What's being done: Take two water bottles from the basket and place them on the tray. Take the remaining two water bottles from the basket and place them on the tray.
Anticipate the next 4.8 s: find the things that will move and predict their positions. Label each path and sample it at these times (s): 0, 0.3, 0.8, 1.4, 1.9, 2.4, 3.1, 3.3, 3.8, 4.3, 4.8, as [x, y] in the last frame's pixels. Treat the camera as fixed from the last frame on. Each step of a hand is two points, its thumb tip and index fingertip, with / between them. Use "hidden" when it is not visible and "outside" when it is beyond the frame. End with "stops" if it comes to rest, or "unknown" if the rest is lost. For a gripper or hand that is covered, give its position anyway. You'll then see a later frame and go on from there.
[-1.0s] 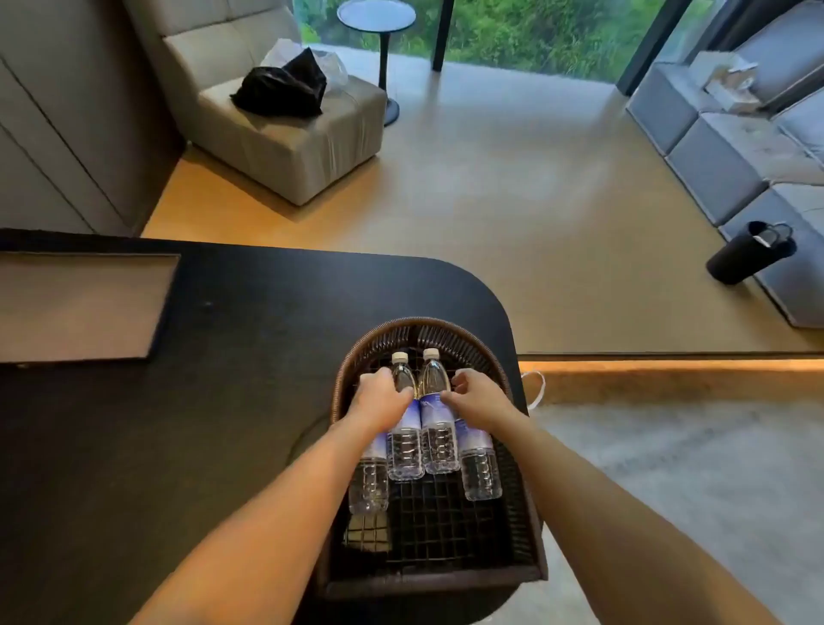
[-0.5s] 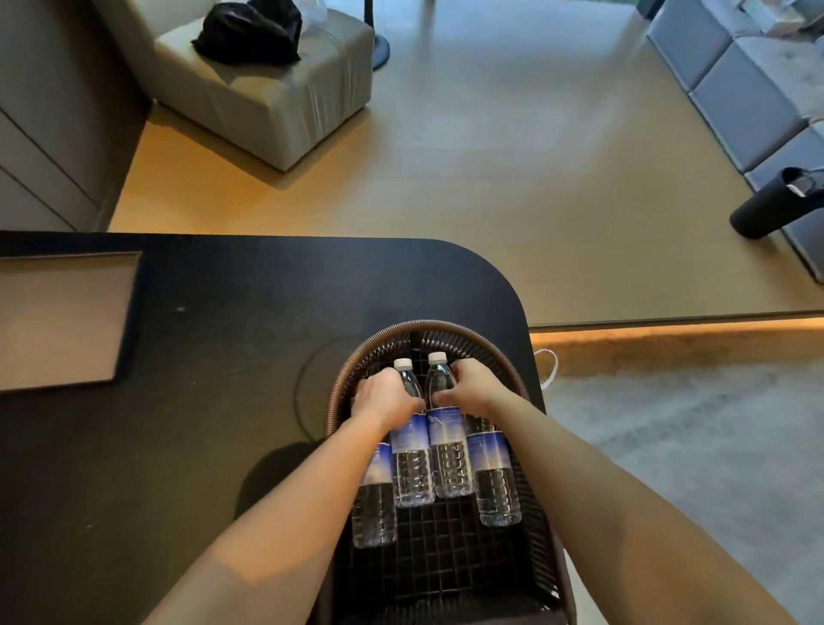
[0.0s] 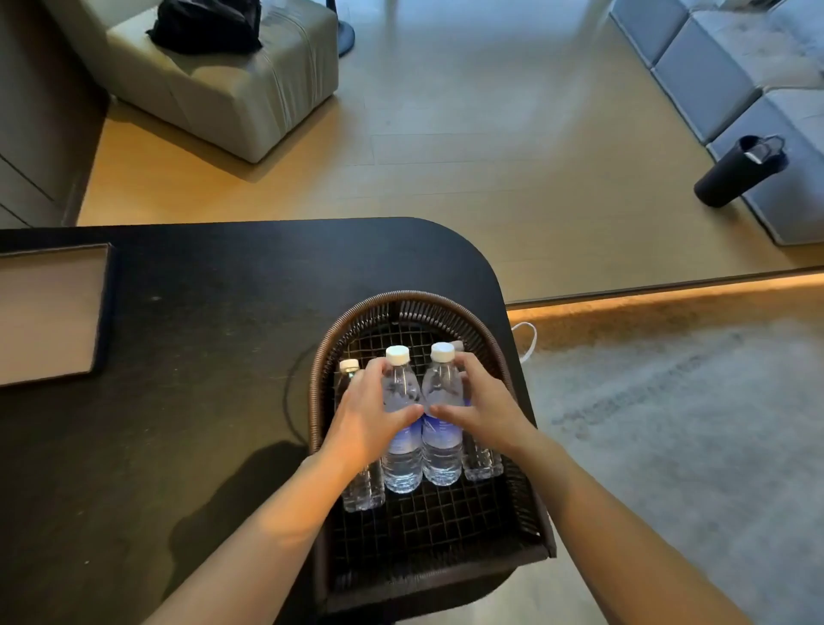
clear water bottle with blue label: [402, 420] [403, 444] [287, 543] outside outside outside outside stops
clear water bottle with blue label: [442, 416] [451, 449] [380, 579] [11, 580] outside outside outside stops
left hand: [423, 407]/[401, 371] [429, 456]/[405, 408] [306, 588]/[265, 504] outside outside outside outside outside outside [184, 587]/[186, 545] [394, 501]/[385, 471]
right hand: [432, 411]/[441, 368] [433, 460]/[457, 403] [348, 605]/[410, 537] outside outside outside outside outside [3, 418]/[54, 379] [270, 580]/[303, 536] [465, 515]/[485, 494]

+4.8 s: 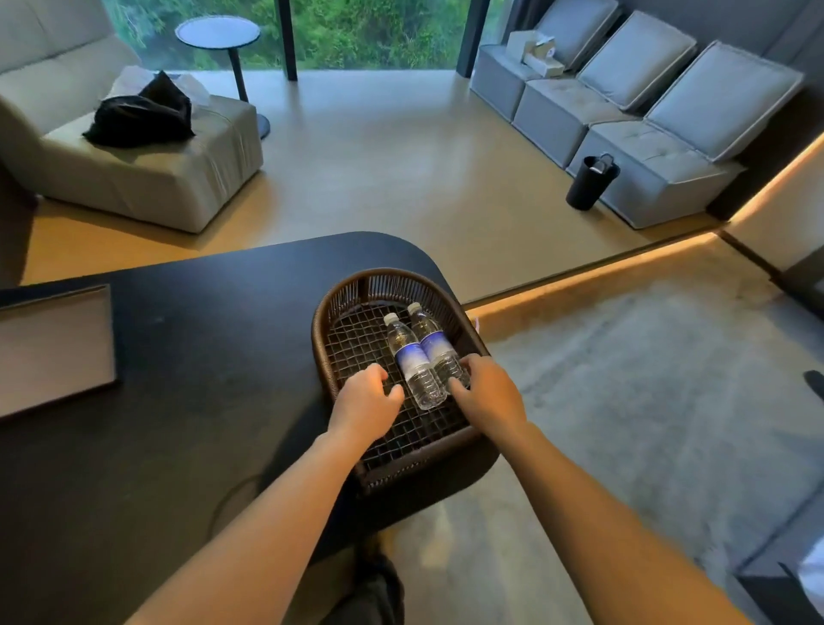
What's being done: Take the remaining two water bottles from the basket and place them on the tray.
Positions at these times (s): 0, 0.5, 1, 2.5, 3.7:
clear water bottle with blue label: [413, 362] [415, 360] [392, 366] [219, 449] outside
clear water bottle with blue label: [438, 348] [437, 352] [423, 364] [316, 410] outside
left hand: [399, 383]/[386, 373] [423, 332]/[394, 341] [395, 354]/[380, 350] [246, 444]/[199, 393] outside
right hand: [449, 378]/[459, 368] [423, 332]/[430, 319] [402, 339]/[413, 332] [283, 429]/[299, 370] outside

